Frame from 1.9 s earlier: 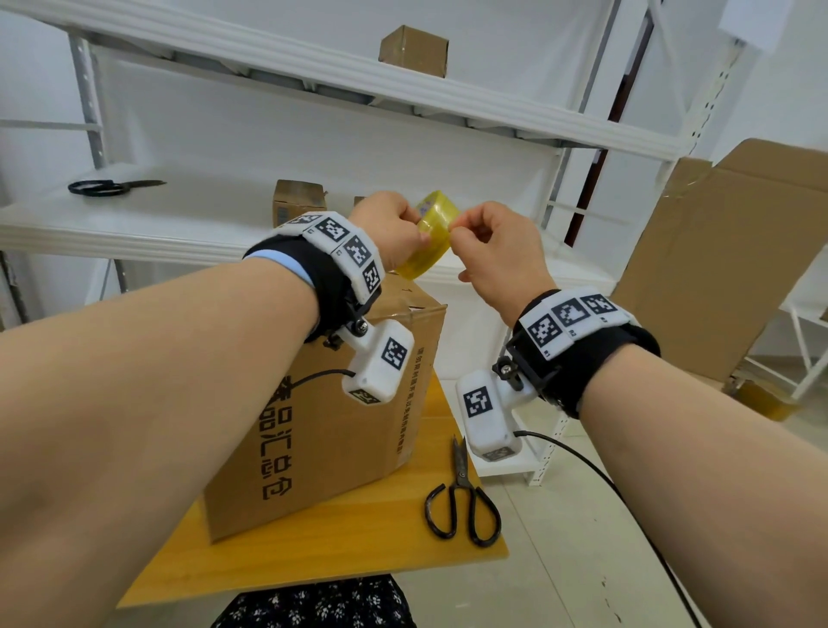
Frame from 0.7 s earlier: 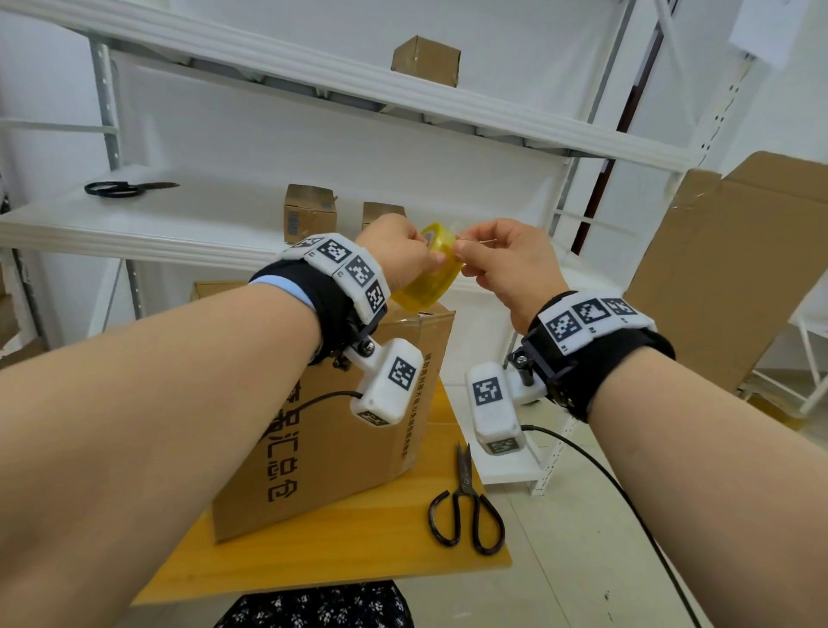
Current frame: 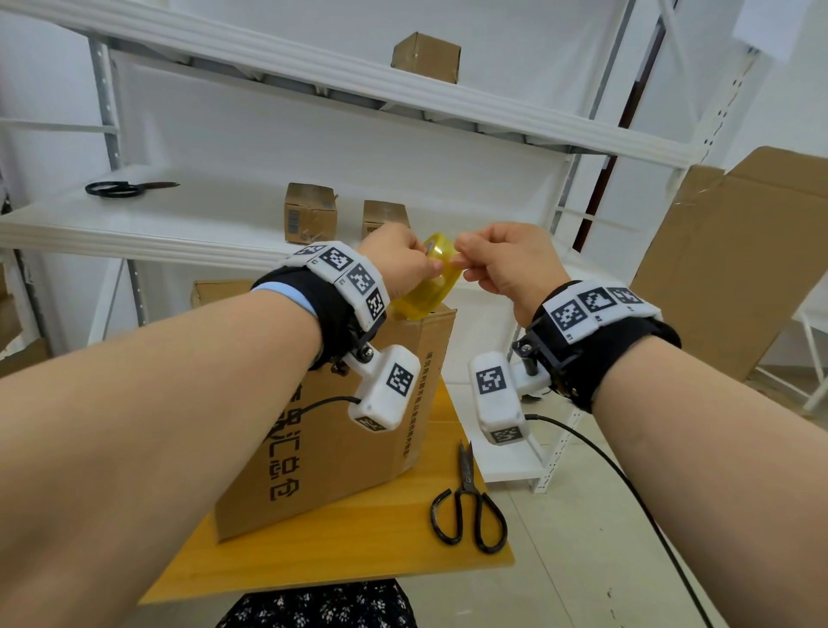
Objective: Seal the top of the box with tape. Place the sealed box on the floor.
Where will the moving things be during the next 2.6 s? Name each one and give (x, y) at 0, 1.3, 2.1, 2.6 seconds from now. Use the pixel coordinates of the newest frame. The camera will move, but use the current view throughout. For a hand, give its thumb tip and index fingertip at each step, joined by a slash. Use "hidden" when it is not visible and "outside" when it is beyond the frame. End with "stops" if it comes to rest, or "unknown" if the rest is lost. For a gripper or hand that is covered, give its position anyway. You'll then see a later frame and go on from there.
yellowish roll of packing tape: (427, 277) (461, 227) (455, 439) (440, 472)
left hand: (447, 258)/(429, 271) (469, 228)/(446, 230) (450, 364)/(450, 373) (434, 323)/(439, 327)
right hand: (459, 230)/(459, 249) (501, 215)/(481, 247) (467, 452)/(471, 448) (473, 365)/(473, 364)

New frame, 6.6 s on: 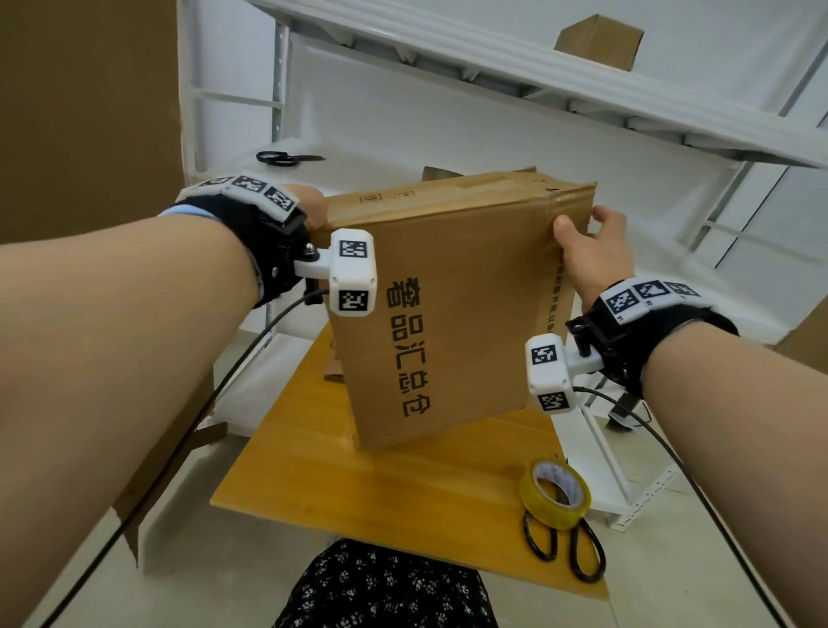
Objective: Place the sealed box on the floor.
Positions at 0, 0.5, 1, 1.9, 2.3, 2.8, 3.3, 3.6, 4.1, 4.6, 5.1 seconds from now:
large printed cardboard box: (455, 304) (465, 273) (499, 252) (480, 346) (470, 350) (476, 335) (500, 347) (495, 349) (497, 342) (512, 342) (522, 270)
right hand: (566, 215)/(599, 208) (610, 209)/(611, 199) (592, 210)/(553, 245) (546, 311)/(561, 311) (577, 309)/(576, 318) (588, 276)/(602, 278) (502, 299)/(504, 284) (500, 300)/(500, 282) (511, 296)/(509, 278) (534, 262)/(526, 266) (569, 171)/(573, 170)

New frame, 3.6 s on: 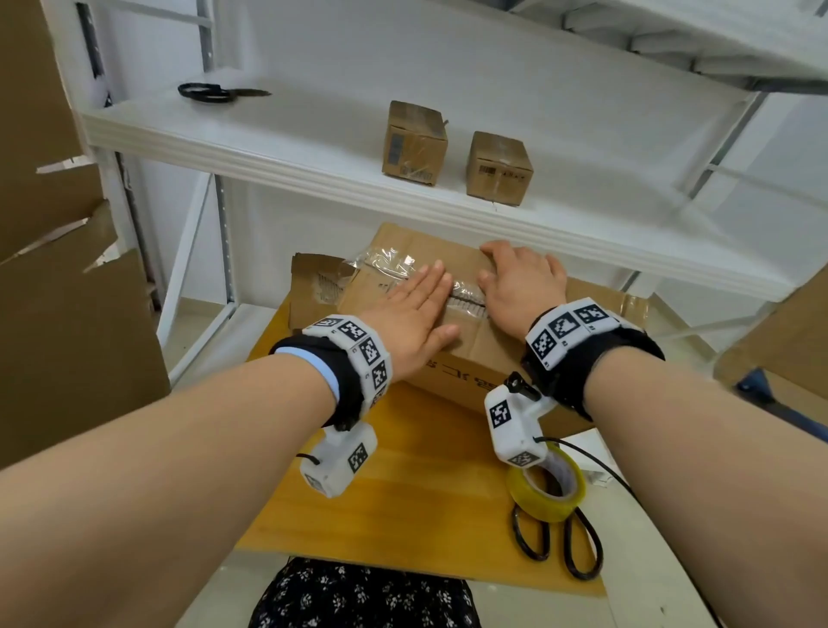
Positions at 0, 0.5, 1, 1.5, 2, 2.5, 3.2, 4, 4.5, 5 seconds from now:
large printed cardboard box: (479, 330) (482, 322) (500, 325) (509, 236) (436, 385) (453, 401) (468, 408) stops
left hand: (455, 329)/(447, 277) (371, 258)/(340, 266) (437, 246)/(416, 232) (512, 82)/(489, 8) (440, 294)/(483, 188) (455, 318)/(519, 231) (471, 352)/(508, 262) (463, 361)/(487, 286) (471, 381)/(488, 306) (509, 410)/(496, 306)
right hand: (484, 268)/(484, 245) (498, 262)/(496, 239) (528, 219)/(518, 225) (588, 79)/(594, 77) (485, 321)/(509, 234) (497, 289)/(514, 286) (510, 306)/(528, 292) (518, 331)/(527, 314) (506, 341)/(521, 327) (501, 332)/(517, 326)

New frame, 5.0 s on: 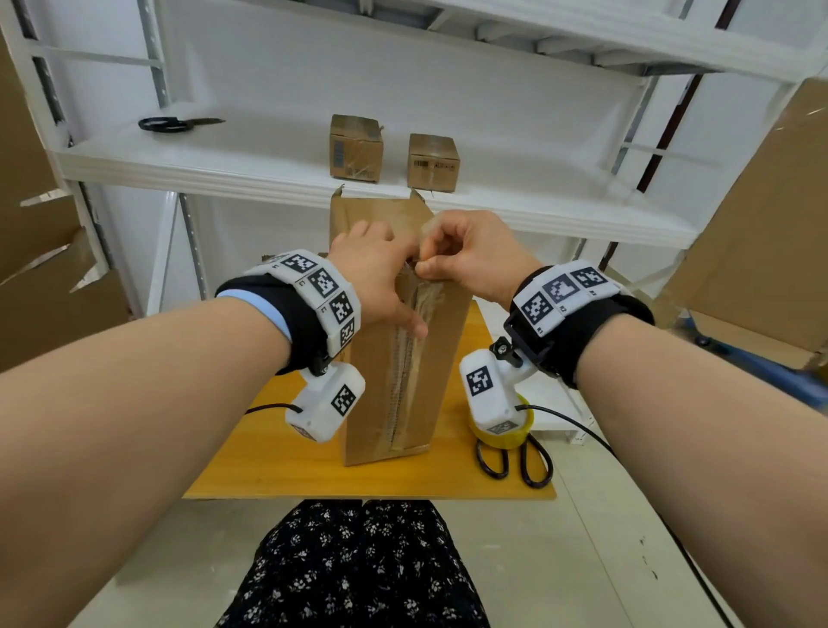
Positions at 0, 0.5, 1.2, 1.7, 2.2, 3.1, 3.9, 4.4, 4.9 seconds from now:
left hand: (432, 329)/(417, 257) (428, 302)/(420, 262) (423, 298)/(388, 234) (425, 299)/(397, 227) (427, 299)/(403, 237) (432, 297)/(427, 269) (449, 287)/(413, 292) (432, 291)/(411, 271) (429, 298)/(432, 254)
right hand: (419, 271)/(426, 261) (411, 263)/(422, 256) (397, 249)/(412, 246) (393, 272)/(402, 254) (391, 264)/(411, 247) (421, 264)/(415, 265) (410, 322)/(417, 254) (414, 325)/(475, 245) (402, 373)/(430, 342)

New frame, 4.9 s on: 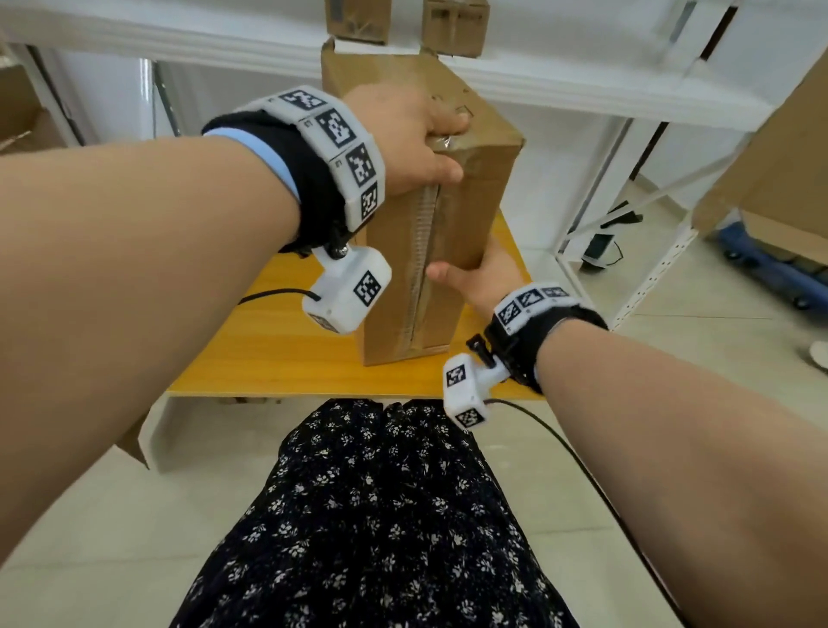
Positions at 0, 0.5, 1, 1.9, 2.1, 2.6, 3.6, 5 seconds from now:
large printed cardboard box: (420, 214) (418, 213) (422, 214) (423, 209) (423, 207) (411, 210) (418, 204) (401, 205)
left hand: (461, 164)/(463, 109) (460, 159)/(459, 106) (457, 155)/(456, 100) (463, 136)/(458, 102) (462, 140)/(459, 102) (454, 106)/(428, 122) (456, 116)/(446, 113) (428, 145)/(345, 66)
right hand: (424, 265)/(455, 234) (393, 218)/(380, 247) (389, 294)/(377, 311) (386, 317)/(374, 336) (390, 329)/(388, 339) (420, 180)/(399, 205) (402, 339)/(397, 354) (447, 75)/(475, 87)

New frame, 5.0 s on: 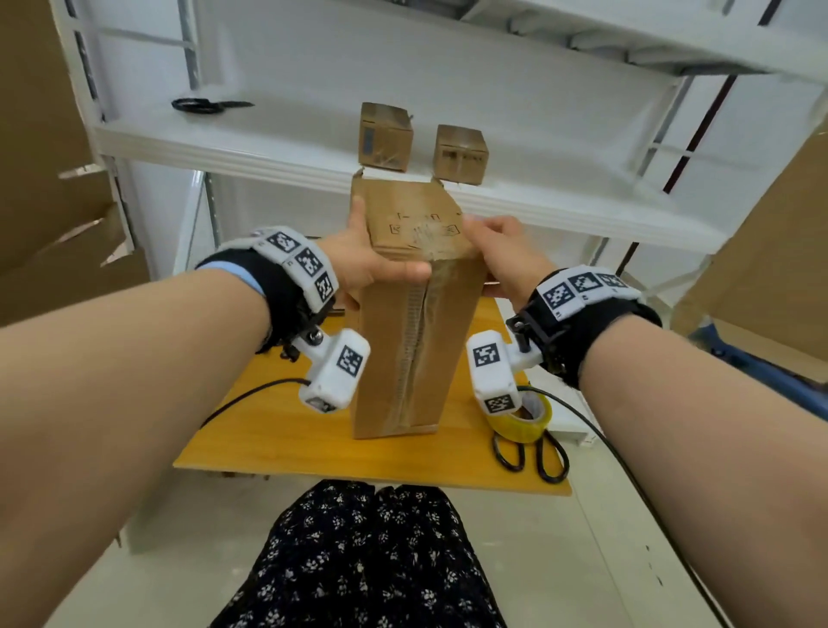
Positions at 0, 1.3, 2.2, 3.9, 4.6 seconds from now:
large printed cardboard box: (411, 311) (416, 333) (385, 290) (403, 312) (415, 321)
left hand: (437, 274)/(376, 205) (408, 198)/(400, 239) (328, 241)/(313, 273) (308, 220)/(302, 210) (309, 205)/(305, 183)
right hand: (454, 221)/(475, 225) (501, 192)/(498, 238) (480, 150)/(483, 193) (490, 238)/(498, 244) (529, 273)/(528, 246)

